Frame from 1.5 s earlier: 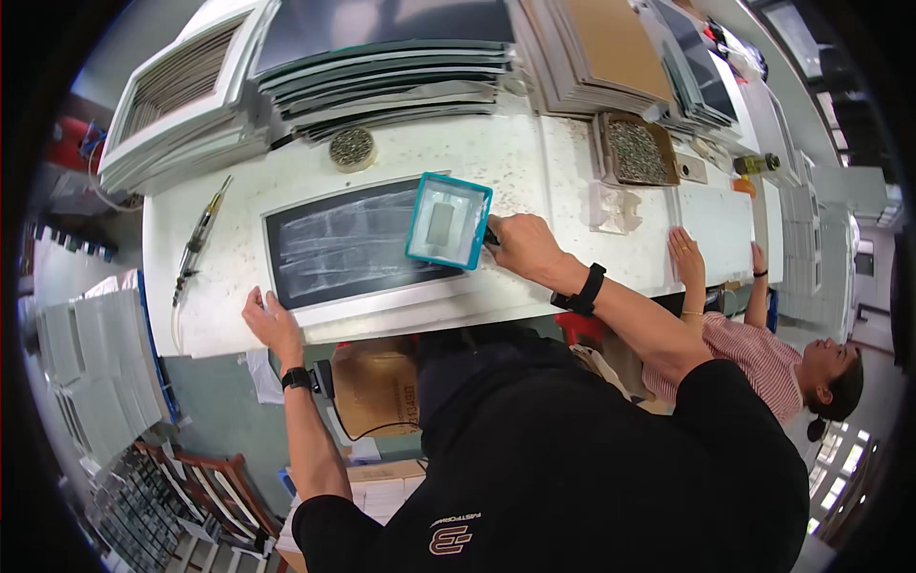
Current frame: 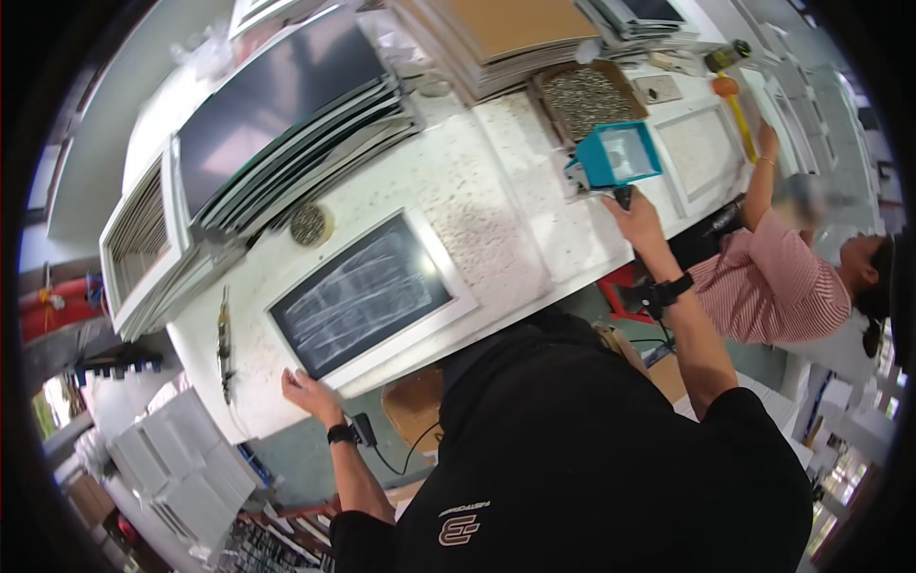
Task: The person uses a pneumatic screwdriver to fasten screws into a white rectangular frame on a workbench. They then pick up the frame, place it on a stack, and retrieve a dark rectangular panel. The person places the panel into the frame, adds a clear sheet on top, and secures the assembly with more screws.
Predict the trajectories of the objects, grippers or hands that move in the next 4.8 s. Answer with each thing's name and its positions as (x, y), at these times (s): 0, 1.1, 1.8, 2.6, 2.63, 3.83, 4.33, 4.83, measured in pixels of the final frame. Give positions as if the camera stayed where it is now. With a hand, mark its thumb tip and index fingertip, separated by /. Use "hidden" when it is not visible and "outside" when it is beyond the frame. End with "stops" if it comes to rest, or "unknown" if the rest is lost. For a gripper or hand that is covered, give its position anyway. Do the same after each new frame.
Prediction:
white backing board with brown reverse: (518, 23) outside outside (436, 421) (437, 421) (363, 370) (336, 337) (334, 330)
left hand: (296, 372)/(284, 371) (518, 90)/(482, 54) (597, 159)/(561, 94) (356, 482)/(353, 462) (355, 481)/(351, 461) (285, 384)/(295, 360) (299, 389)/(291, 379) (310, 386)/(299, 379)
right hand: (602, 198)/(621, 200) (570, 34)/(581, 43) outside (533, 373)/(513, 355) (531, 372)/(512, 355) (508, 300)/(509, 269) (446, 239)/(449, 202) (435, 227)/(440, 191)

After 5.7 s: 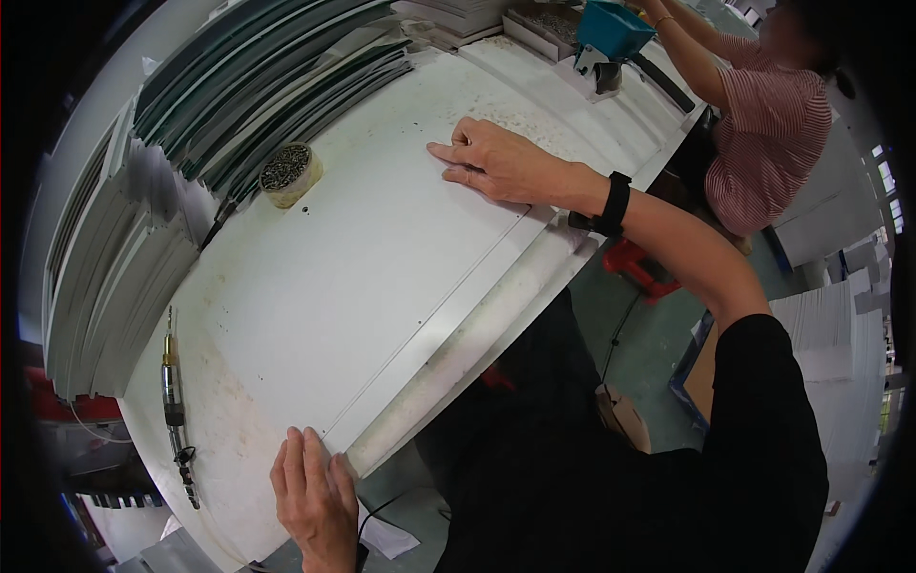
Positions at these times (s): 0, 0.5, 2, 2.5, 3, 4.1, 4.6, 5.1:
white backing board with brown reverse: (365, 265) (360, 271) (368, 277) (359, 286) (339, 299) (342, 302) (341, 310) (348, 305)
left hand: (332, 466)/(309, 435) (401, 187)/(392, 142) (316, 395)/(277, 341) (324, 396)/(299, 346) (341, 458)/(316, 423) (348, 459)/(322, 431) stops
right hand: (450, 178)/(435, 150) (437, 188)/(422, 160) (514, 198)/(474, 145) (453, 375)/(417, 302) (442, 413)/(381, 341) (311, 392)/(257, 360) (313, 390)/(253, 362) (311, 346)/(259, 274)

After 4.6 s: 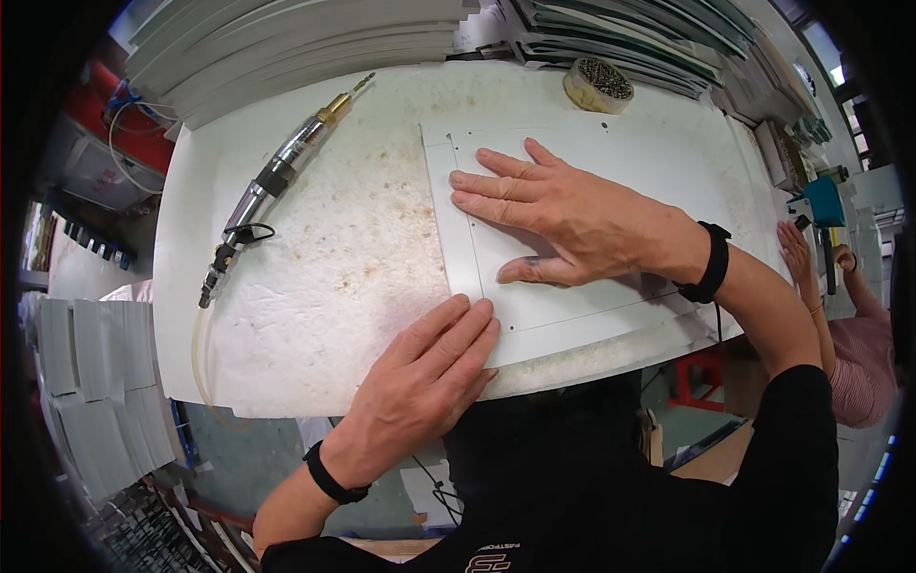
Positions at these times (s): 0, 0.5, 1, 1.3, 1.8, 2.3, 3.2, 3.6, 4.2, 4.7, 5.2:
pneumatic screwdriver: (275, 176) (275, 176) (275, 176) (275, 176) (275, 176) (275, 176) (172, 22) (784, 47) (779, 117) (769, 119) (767, 124)
small bunch of screws: hidden hidden hidden hidden hidden hidden hidden hidden hidden (596, 82) (639, 165)
left hand: (475, 374)/(495, 326) (468, 371)/(491, 322) (456, 371)/(485, 312) (451, 366)/(473, 309) (453, 365)/(467, 307) (344, 326)/(326, 273) unknown
right hand: (507, 273)/(461, 197) (531, 232)/(521, 129) (649, 204)/(661, 141) (693, 228)/(692, 163) (695, 233)/(691, 174) (710, 209)/(703, 144) (155, 74)/(173, 33) unknown

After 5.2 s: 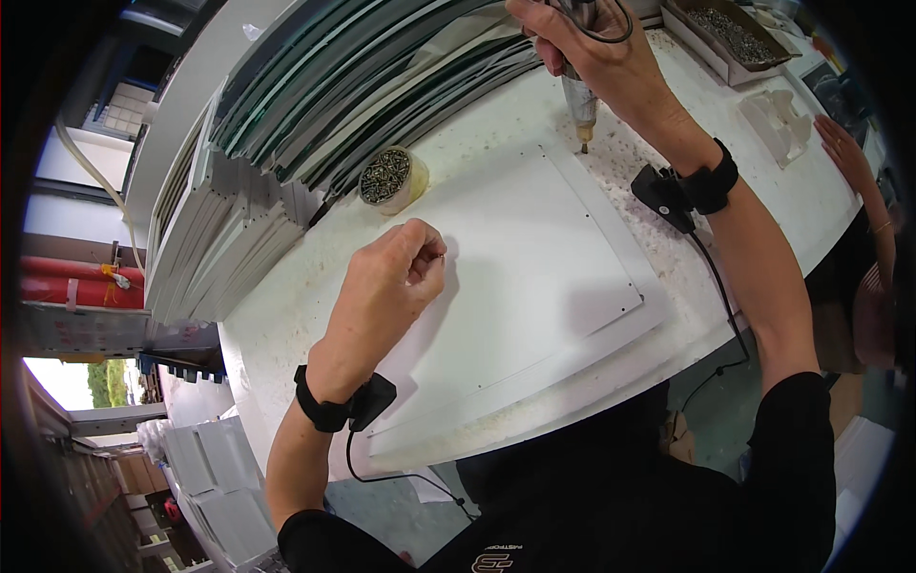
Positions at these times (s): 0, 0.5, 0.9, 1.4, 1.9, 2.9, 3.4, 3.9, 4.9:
pneumatic screwdriver: (572, 43) (575, 46) (647, 176) (550, 343) (545, 330) (692, 272) (699, 249) (715, 260) (672, 233)
small bunch of screws: (431, 256) (441, 275) stops
small metal screw: hidden (431, 268) (474, 360) (484, 384) (484, 383) (612, 302) (612, 301) (612, 302) (614, 310)
left hand: (436, 263)/(430, 250) (426, 272)/(420, 264) (470, 361)/(465, 350) (487, 382)/(476, 356) (489, 381)/(476, 355) (589, 310)/(596, 285) (586, 310)/(594, 288) (588, 311)/(595, 289) (599, 334)/(605, 291)

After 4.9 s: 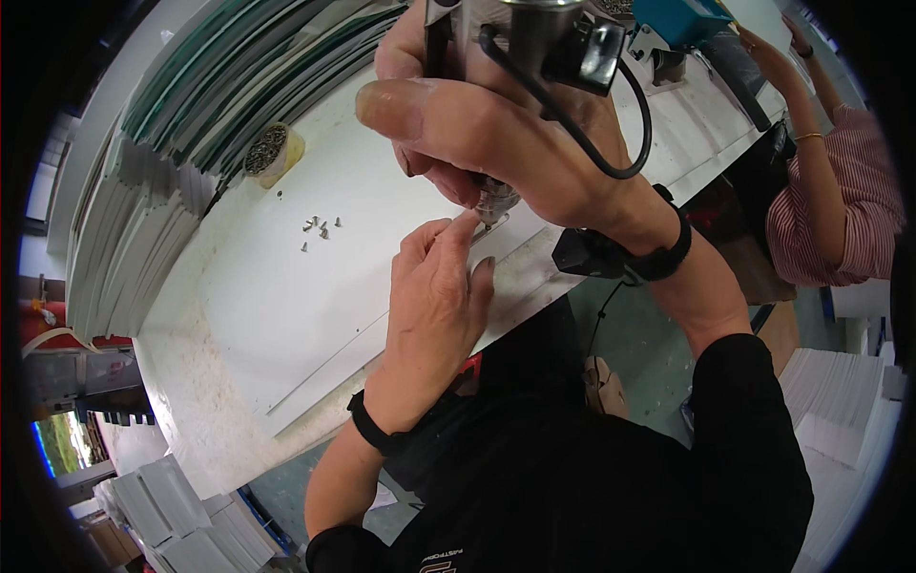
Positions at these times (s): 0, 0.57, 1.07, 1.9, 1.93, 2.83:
pneumatic screwdriver: (501, 100) (494, 99) (482, 49) (399, 7) (394, 7) outside
small metal screw: hidden hidden hidden (380, 210) (378, 210) (375, 160)
left hand: (481, 264)/(477, 215) (487, 274)/(469, 210) (333, 234)/(334, 217) (378, 215)/(365, 213) (376, 214)/(364, 212) (372, 168)/(356, 153)
right hand: (404, 116)/(353, 108) (375, 169)/(388, 148) outside/(384, 5) outside outside unknown

